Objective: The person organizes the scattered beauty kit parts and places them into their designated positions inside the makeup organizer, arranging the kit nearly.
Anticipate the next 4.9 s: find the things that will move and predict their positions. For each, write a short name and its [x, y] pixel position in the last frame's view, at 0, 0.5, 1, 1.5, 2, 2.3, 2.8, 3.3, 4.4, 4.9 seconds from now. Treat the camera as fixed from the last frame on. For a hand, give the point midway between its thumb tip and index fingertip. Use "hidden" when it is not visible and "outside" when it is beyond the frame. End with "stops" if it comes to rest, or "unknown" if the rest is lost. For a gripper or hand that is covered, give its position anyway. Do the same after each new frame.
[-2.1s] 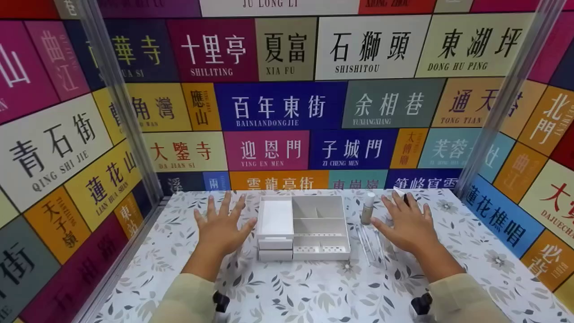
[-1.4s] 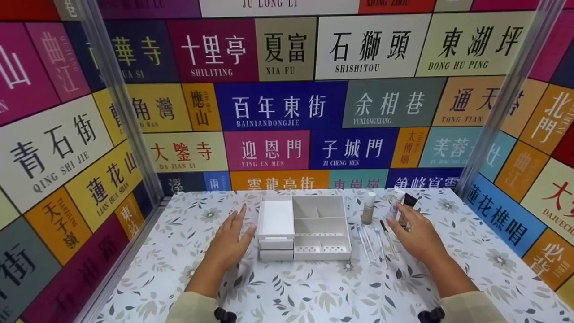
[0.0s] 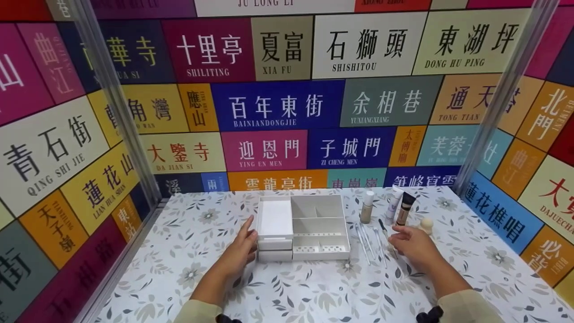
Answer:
thin brush with dark spoolie tip: [387, 236] [387, 236] [388, 236] [389, 229] [390, 221] [382, 215] [355, 208] [332, 203] [284, 202] [268, 204]
right hand: [396, 228] [395, 236] [396, 238] [399, 231] [402, 223] [391, 221] [362, 210] [336, 203] [288, 199] [272, 203]

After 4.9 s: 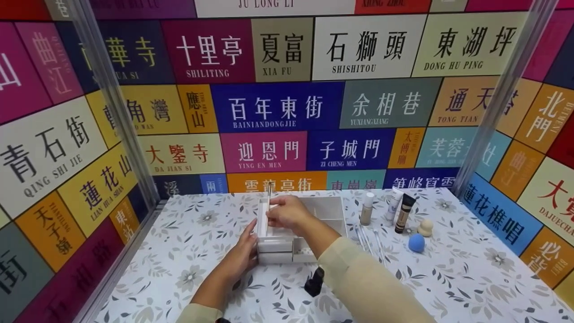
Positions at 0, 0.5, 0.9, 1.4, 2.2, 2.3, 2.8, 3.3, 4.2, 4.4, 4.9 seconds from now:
thin brush with dark spoolie tip: [268, 205] [265, 212] [261, 218] stops
right hand: [272, 204] [269, 212] [269, 213] [272, 204] [317, 206] [324, 207] [356, 209] [375, 212] [386, 230] [386, 232] [383, 238]

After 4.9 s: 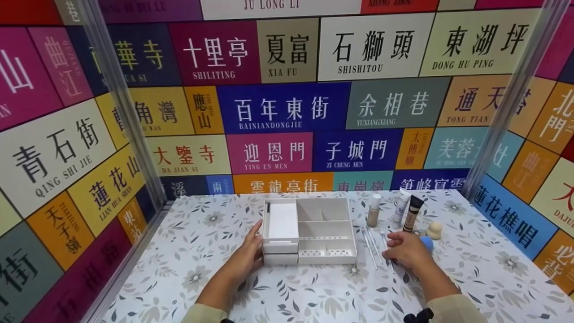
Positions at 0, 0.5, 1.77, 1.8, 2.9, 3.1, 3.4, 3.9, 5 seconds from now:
slim white makeup brush: [387, 249] [390, 251] [378, 236] [377, 235] [320, 223] [312, 221] [298, 216] [282, 213] [271, 221]
right hand: [391, 241] [394, 239] [380, 225] [379, 224] [324, 211] [316, 209] [302, 206] [288, 203] [285, 206]

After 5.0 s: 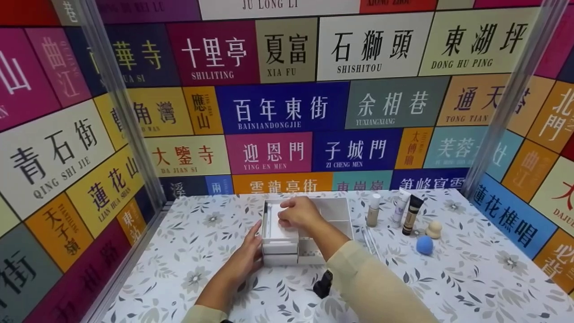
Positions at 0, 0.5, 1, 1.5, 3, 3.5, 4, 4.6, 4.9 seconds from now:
right hand: [285, 207] [295, 203] [323, 205] [341, 206] [380, 222] [381, 232] [380, 238] [383, 238] [385, 234]

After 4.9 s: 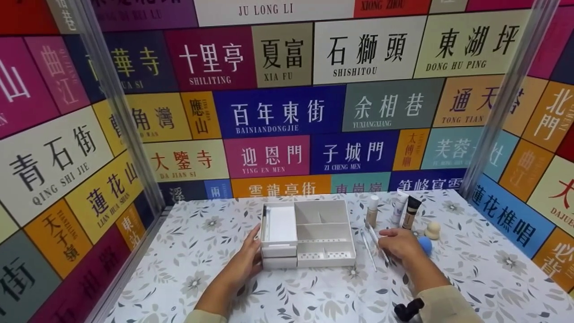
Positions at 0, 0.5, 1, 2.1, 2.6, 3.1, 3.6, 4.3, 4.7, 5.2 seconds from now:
slim white makeup brush: [378, 243] [373, 235] [352, 229] [300, 221] [283, 218] [281, 220] [271, 224] stops
right hand: [384, 235] [375, 226] [356, 218] [306, 213] [289, 208] [287, 211] [287, 211] [307, 209] [334, 211] [357, 210]

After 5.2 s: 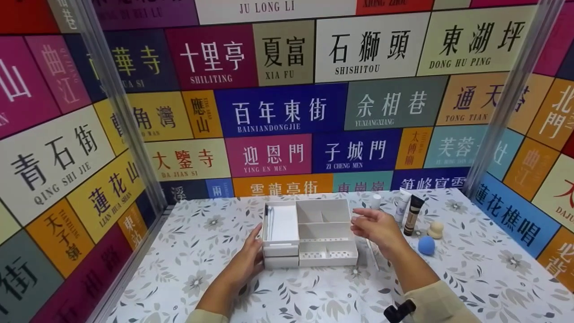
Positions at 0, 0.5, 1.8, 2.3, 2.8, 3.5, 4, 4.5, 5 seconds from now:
slim white makeup brush: [373, 257] [373, 257] [373, 257] [373, 257] [373, 257] [372, 249] [370, 245] [366, 236] [347, 228]
right hand: [359, 210] [370, 214] [375, 233] [373, 237] [373, 240] [376, 235] [373, 229] [368, 221] [350, 216]

